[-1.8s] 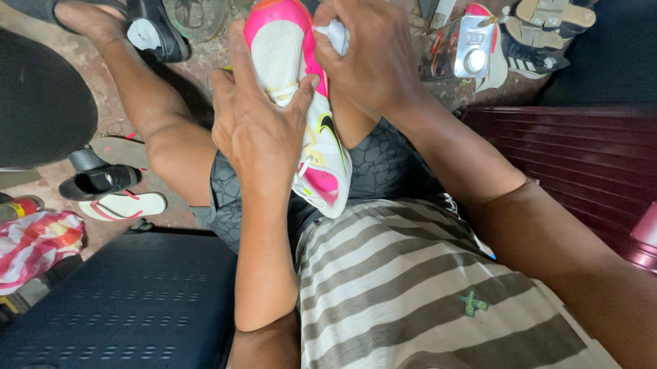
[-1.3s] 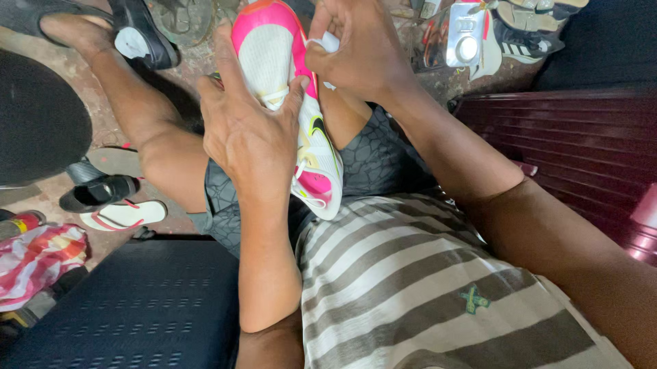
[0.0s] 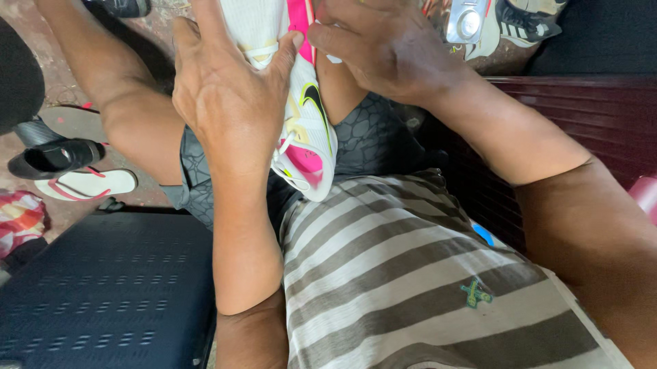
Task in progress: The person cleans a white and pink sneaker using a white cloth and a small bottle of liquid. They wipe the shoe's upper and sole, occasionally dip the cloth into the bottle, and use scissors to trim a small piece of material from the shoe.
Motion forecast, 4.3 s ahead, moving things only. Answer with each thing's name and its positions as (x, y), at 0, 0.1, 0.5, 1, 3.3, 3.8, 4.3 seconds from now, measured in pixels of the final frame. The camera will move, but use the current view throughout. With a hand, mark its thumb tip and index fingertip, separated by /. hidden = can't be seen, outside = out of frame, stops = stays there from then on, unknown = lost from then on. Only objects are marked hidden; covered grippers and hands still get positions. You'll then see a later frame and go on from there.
white and pink sneaker: (291, 82) (290, 82) (292, 79) (294, 77) (299, 76) (293, 88) (272, 106)
small white cloth: (334, 55) (334, 56) (338, 54) (341, 52) hidden hidden (396, 40)
left hand: (297, 39)/outside (297, 40)/outside (296, 36)/outside (299, 37)/outside (303, 43)/outside (299, 51)/outside (273, 74)/(179, 4)
right hand: (342, 48)/(320, 36) (340, 50)/(320, 39) (339, 50)/(321, 47) (325, 58)/(328, 45) unknown

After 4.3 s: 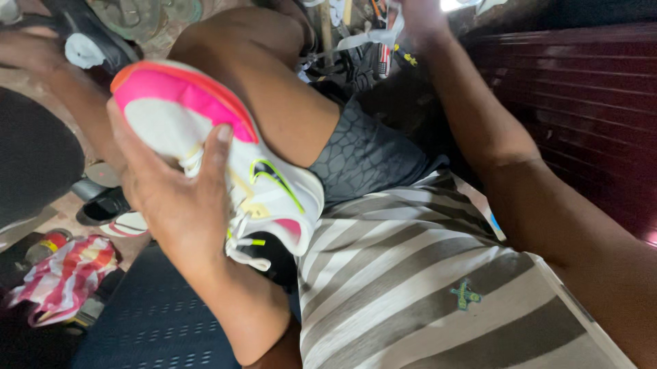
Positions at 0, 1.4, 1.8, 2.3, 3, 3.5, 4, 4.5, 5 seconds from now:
white and pink sneaker: (234, 164) (252, 135) (268, 173) (268, 173) (268, 173) (268, 173) (268, 173) (268, 173) (254, 175)
small white cloth: (375, 37) (343, 54) outside (351, 92) (345, 36) stops
large metal scissors: hidden (366, 38) outside (335, 77) (290, 60) (283, 56) (274, 42) (311, 16) (352, 1)
left hand: (225, 138)/(114, 107) (252, 130)/(140, 83) (207, 131)/(139, 107) (319, 72)/(307, 72) (175, 77)/(171, 41) (164, 73)/(173, 44) (156, 91)/(135, 44) (270, 87)/(175, 28) (252, 141)/(130, 107)
right hand: outside (360, 53)/(369, 49) outside (351, 95)/(370, 80) (373, 57)/(374, 47) (350, 9)/outside outside (351, 25)/(285, 36) unknown

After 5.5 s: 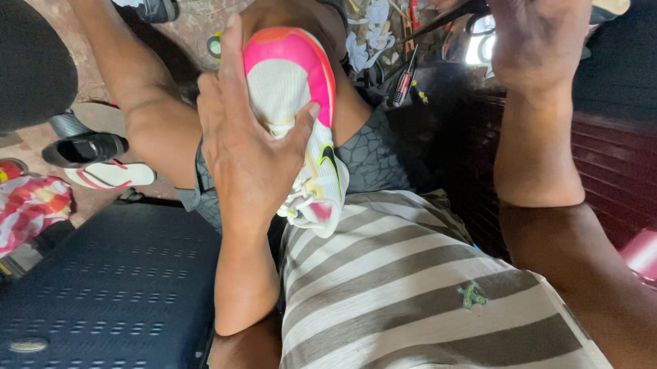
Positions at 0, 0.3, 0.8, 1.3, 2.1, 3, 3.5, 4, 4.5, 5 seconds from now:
white and pink sneaker: (300, 133) (303, 120) (304, 119) (307, 118) (311, 118) (317, 114) (320, 114) stops
large metal scissors: (457, 14) (436, 54) (405, 56) (393, 55) (396, 72) (402, 71) (402, 78) (399, 74) (402, 93) (402, 83)
left hand: (311, 111)/(224, 23) (303, 103)/(230, 8) (294, 94)/(238, 10) (296, 96)/(244, 12) (300, 98)/(256, 11) (312, 91)/(261, 21) (304, 88)/(258, 19) (303, 90)/(257, 20) (303, 92)/(262, 24) (303, 94)/(264, 25)
right hand: (495, 1)/outside (435, 51)/(430, 43) (383, 74)/(368, 59) (375, 81)/(354, 53) (371, 94)/(351, 66) (373, 92)/(358, 65) (371, 92)/(358, 70) (377, 90)/(361, 71) (372, 103)/(354, 78) (374, 101)/(358, 77)

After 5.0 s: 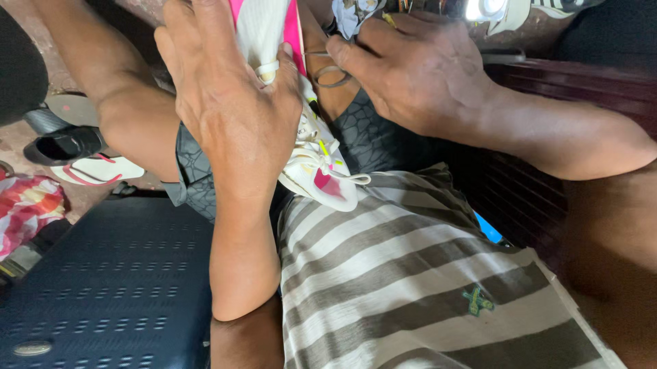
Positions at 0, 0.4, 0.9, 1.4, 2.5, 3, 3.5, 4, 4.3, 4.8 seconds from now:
white and pink sneaker: (302, 94) (305, 92) (305, 93) (311, 92) (287, 107) (286, 106) (289, 107) (293, 108) (296, 105) (299, 108)
large metal scissors: (386, 53) (387, 54) (384, 51) (390, 64) (406, 39) (374, 31) (366, 24) (367, 28) (368, 27) (375, 46)
left hand: (276, 74)/outside (280, 72)/outside (280, 72)/outside (286, 71)/outside (280, 74)/outside (273, 84)/(193, 7) (274, 84)/(194, 4) (281, 81)/(206, 5) (281, 83)/(209, 9) (287, 80)/(213, 10)
right hand: (356, 76)/(336, 50) (360, 73)/(338, 45) (360, 75)/(338, 47) (361, 85)/(339, 54) (380, 54)/(383, 49) (365, 55)/(342, 34) (359, 55)/(329, 26) (351, 61)/(326, 24) (354, 61)/(330, 25) (355, 68)/(331, 35)

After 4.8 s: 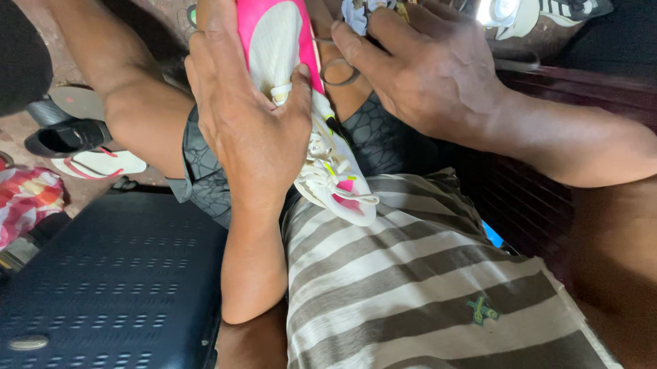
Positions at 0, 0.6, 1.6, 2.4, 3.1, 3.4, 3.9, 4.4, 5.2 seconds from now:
white and pink sneaker: (310, 108) (311, 107) (311, 107) (298, 134) (233, 147) (209, 177) (195, 115) (248, 71) (290, 68)
small white cloth: hidden hidden hidden hidden (379, 0) (379, 0) (379, 0) (379, 0) outside
large metal scissors: (390, 46) (396, 59) (395, 78) (409, 7) (419, 15) (421, 16) (423, 17) hidden hidden
left hand: (297, 79)/(226, 5) (302, 78)/(232, 10) (297, 74)/(218, 15) (293, 92)/(208, 4) (223, 115)/(112, 41) (189, 138)/(115, 102) (203, 88)/(144, 54) (246, 47)/(201, 5) (288, 52)/(256, 26)
right hand: (368, 68)/(345, 33) (370, 71)/(352, 46) (361, 88)/(348, 69) (390, 31)/(399, 5) unknown

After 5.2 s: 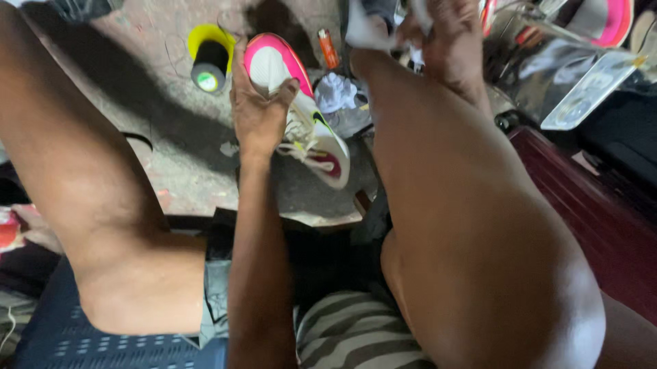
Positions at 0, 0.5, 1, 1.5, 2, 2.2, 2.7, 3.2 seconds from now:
white and pink sneaker: (296, 111) (286, 100) (263, 72) stops
small white cloth: (385, 26) (340, 21) (333, 22) (329, 20) (338, 19) (342, 28) (364, 28) (348, 21)
left hand: (293, 85)/(242, 38) (288, 83)/(237, 47) (322, 54)/(294, 27) (313, 35)/(314, 27) (322, 35)/(326, 31) (328, 34)/(319, 35) (339, 36)/(336, 25) (315, 38)/(318, 41)
right hand: outside (344, 10)/(340, 8) (337, 18)/(333, 19) (333, 34)/(330, 26) (339, 15)/(330, 18) (337, 25)/(328, 25) (344, 26)/(346, 26) (338, 40)/(337, 28)

